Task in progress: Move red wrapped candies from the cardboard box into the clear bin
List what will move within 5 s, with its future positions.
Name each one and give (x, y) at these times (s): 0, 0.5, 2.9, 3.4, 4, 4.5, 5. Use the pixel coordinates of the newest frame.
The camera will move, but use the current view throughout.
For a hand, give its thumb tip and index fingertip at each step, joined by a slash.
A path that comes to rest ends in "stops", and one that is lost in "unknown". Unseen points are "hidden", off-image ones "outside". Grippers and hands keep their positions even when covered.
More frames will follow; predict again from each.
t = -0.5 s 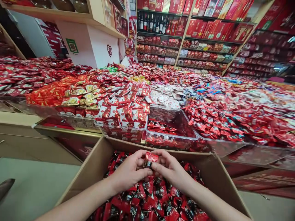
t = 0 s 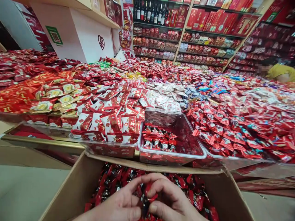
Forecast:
red and black wrapped candy: hidden hidden hidden hidden (142, 184) (143, 181) (148, 194)
red and black wrapped candy: hidden hidden hidden hidden (131, 204) (132, 198) (132, 213)
left hand: (143, 209)/(152, 179) (149, 201)/(156, 180) unknown
right hand: (153, 209)/(149, 198) (151, 200)/(152, 195) (147, 168)/(148, 170) unknown

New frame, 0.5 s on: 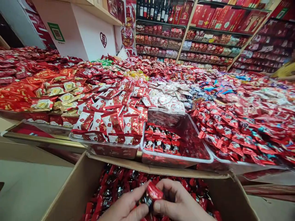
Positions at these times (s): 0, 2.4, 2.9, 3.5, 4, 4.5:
red and black wrapped candy: hidden hidden hidden (144, 186) (145, 183) (150, 197)
red and black wrapped candy: hidden hidden hidden (132, 207) (134, 201) (133, 217)
right hand: (154, 205)/(155, 198) (150, 172)/(151, 173) unknown

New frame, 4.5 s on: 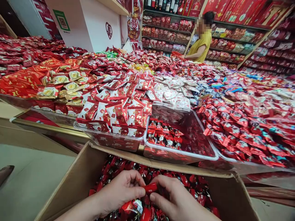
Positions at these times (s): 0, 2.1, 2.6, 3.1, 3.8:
red and black wrapped candy: (150, 189) (161, 134) (158, 137) stops
red and black wrapped candy: (133, 207) hidden hidden (137, 196) (147, 189)
right hand: (152, 198)/(150, 197) (159, 138)/(161, 134) (164, 131)/(164, 129) (146, 194)/(148, 193) (154, 184)/(154, 186)

